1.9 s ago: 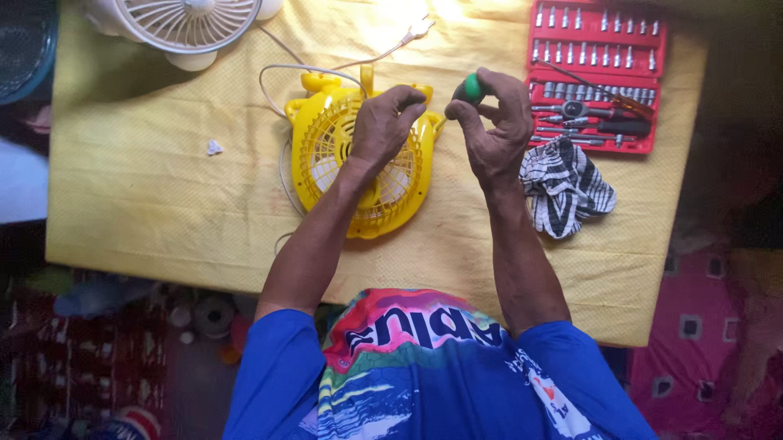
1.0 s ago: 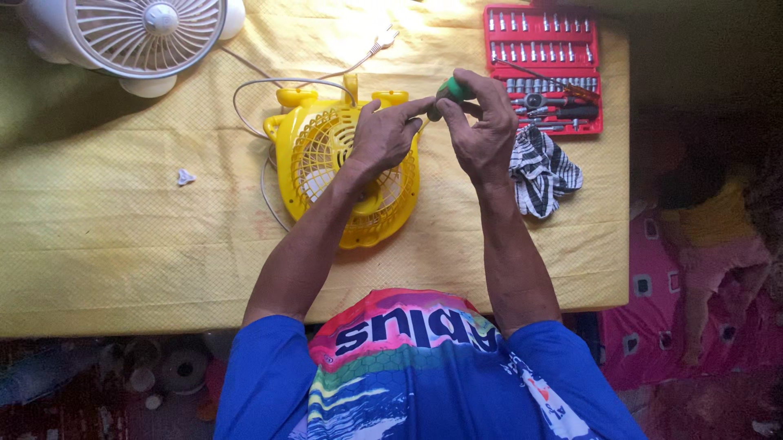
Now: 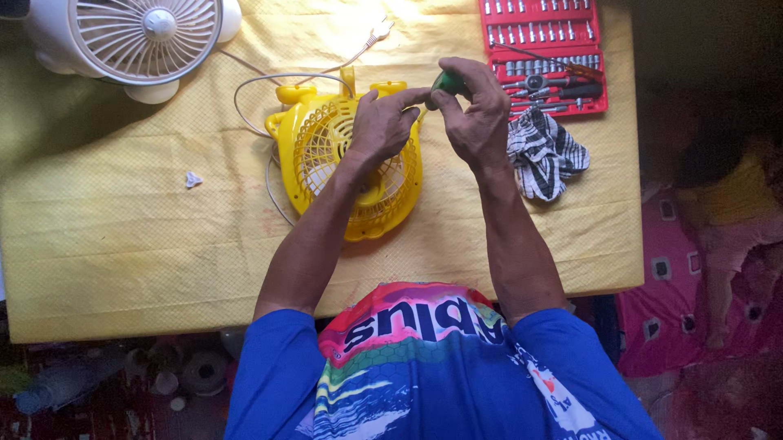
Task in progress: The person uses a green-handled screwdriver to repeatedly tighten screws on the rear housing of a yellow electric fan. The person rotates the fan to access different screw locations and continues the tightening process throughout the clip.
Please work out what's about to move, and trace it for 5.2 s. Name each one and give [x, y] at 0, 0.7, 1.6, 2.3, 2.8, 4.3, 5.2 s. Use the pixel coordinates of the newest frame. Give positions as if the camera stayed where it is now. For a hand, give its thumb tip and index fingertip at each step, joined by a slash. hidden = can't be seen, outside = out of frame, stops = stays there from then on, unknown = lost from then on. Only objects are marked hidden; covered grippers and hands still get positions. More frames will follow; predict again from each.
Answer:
left hand: [420, 111]/[433, 94] [417, 110]/[428, 95] [424, 107]/[430, 95] [423, 107]/[432, 92] [425, 107]/[433, 93] [440, 106]/[439, 89] [441, 114]/[442, 97]
right hand: [436, 91]/[444, 62] [436, 89]/[449, 57] [437, 90]/[438, 88] [431, 94]/[445, 55] [432, 87]/[455, 51] [435, 90]/[450, 53] [438, 94]/[444, 60]

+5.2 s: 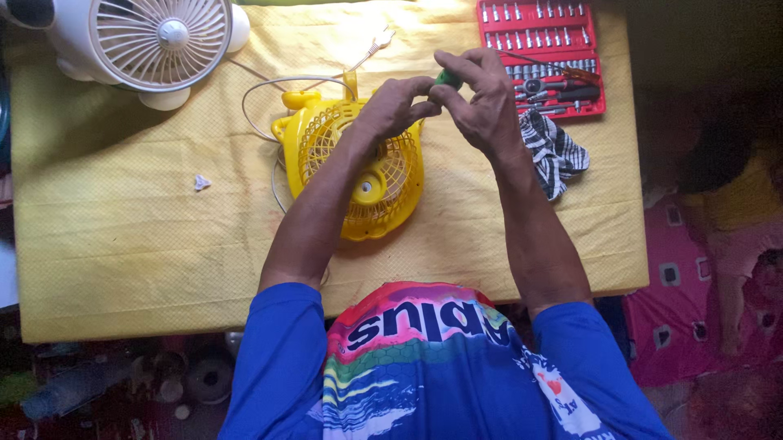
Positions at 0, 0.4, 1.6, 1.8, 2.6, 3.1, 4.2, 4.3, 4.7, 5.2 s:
right hand: [436, 89]/[441, 56] [440, 88]/[448, 60] [449, 87]/[450, 55] [444, 91]/[451, 56] [451, 85]/[448, 49] [442, 91]/[452, 50] [451, 83]/[452, 44] [442, 96]/[448, 55] [441, 92]/[447, 60] [447, 82]/[445, 48]

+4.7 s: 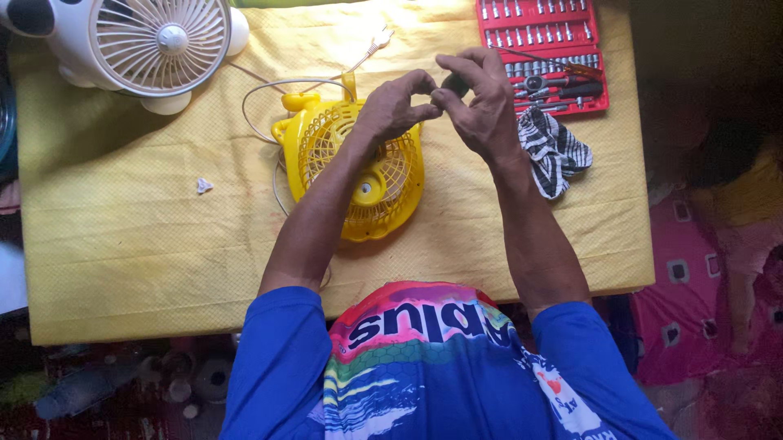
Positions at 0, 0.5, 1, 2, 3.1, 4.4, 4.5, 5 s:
green-handled screwdriver: [451, 87] [443, 84] [440, 86] [411, 68] [401, 59] stops
left hand: [438, 112]/[431, 91] [436, 113]/[439, 90] [443, 117]/[435, 97] [429, 87]/[414, 64] [419, 73]/[400, 58] stops
right hand: [438, 94]/[443, 61] [443, 84]/[440, 50] [435, 97]/[440, 57] [451, 98]/[452, 88] [424, 123]/[423, 116] [432, 130]/[426, 123] stops

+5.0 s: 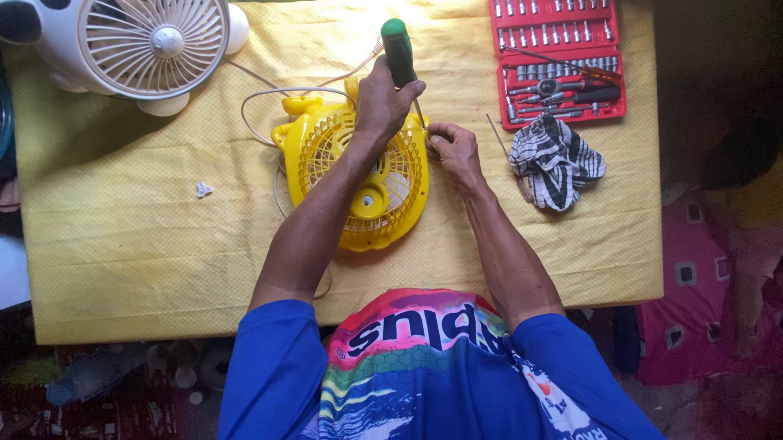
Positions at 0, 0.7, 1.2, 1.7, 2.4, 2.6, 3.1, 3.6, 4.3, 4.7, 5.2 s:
green-handled screwdriver: [401, 66] [399, 65] [401, 67] [403, 69] [435, 90] [439, 91] [441, 93] [441, 93] [444, 96] [445, 101] [456, 105]
left hand: [421, 83]/[402, 65] [419, 83]/[398, 67] [418, 83]/[399, 66] [421, 86]/[402, 68] [443, 117]/[442, 92] [443, 116]/[442, 96] [442, 117]/[442, 97] [444, 118]/[442, 99] [443, 120]/[440, 99] [440, 124]/[434, 104] [444, 129]/[440, 100]
right hand: [431, 138]/[427, 130] [429, 138]/[425, 128] [438, 131]/[433, 119] [436, 122]/[434, 121] [429, 106]/[446, 58] [434, 105]/[450, 63] [435, 106]/[452, 65] [436, 108]/[451, 67] [430, 113]/[444, 71] [429, 116]/[443, 73] [452, 104]/[461, 73]

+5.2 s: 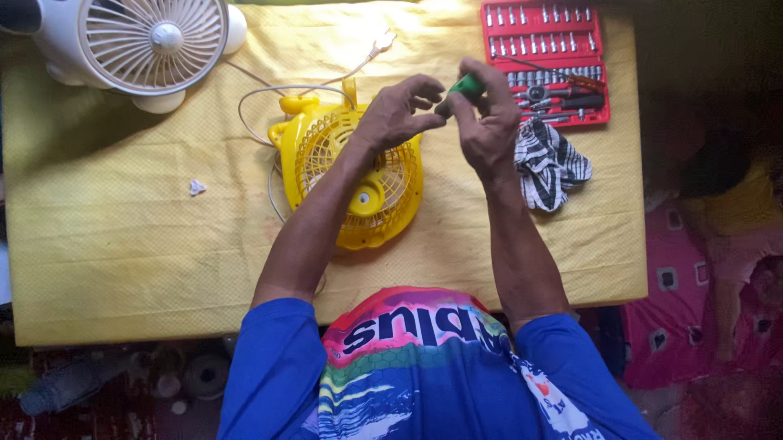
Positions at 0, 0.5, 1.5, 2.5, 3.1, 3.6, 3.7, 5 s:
green-handled screwdriver: [456, 97] [462, 119] [481, 112] [420, 156] [416, 164] stops
yellow electric fan: [350, 170] [350, 170] [344, 147] [326, 155] stops
left hand: [444, 122]/[440, 95] [402, 83]/[400, 62] [351, 178]/[367, 154] [394, 171]/[389, 145] [396, 171]/[387, 145] [405, 145]/[392, 124] [401, 140]/[395, 124] [395, 133]/[392, 128]
right hand: [452, 95]/[462, 65] [456, 113]/[474, 82] [488, 107]/[515, 78] [414, 139]/[431, 113] [412, 157]/[403, 150] [408, 171]/[401, 151] stops

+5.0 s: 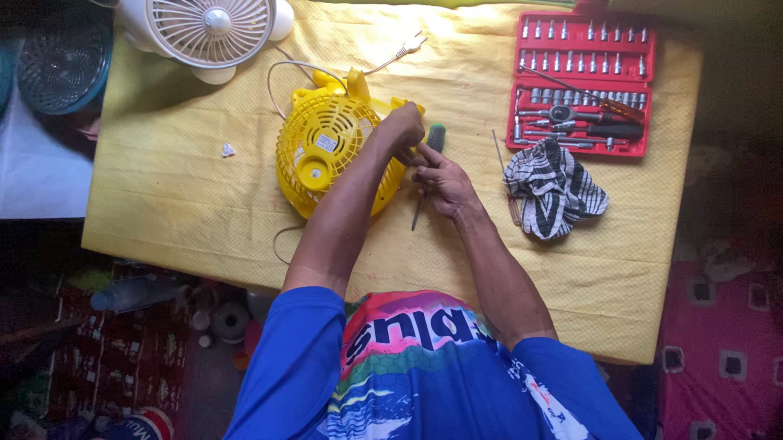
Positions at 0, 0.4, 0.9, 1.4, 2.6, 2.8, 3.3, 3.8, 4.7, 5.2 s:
left hand: [416, 130]/[415, 124] [418, 130]/[417, 131] [419, 123]/[422, 115] [417, 122]/[421, 112] [424, 132]/[423, 113] [426, 134]/[420, 113] [424, 134]/[415, 109] [421, 128]/[424, 112] [427, 106]/[434, 88] [404, 144]/[401, 126]
right hand: [418, 170]/[419, 145] [417, 170]/[418, 139] [439, 159]/[438, 140] [436, 163]/[438, 146] [434, 161]/[434, 148] [435, 161]/[435, 148] [437, 160]/[436, 149] [438, 159]/[437, 147] [443, 157]/[441, 148] [429, 159]/[457, 132]

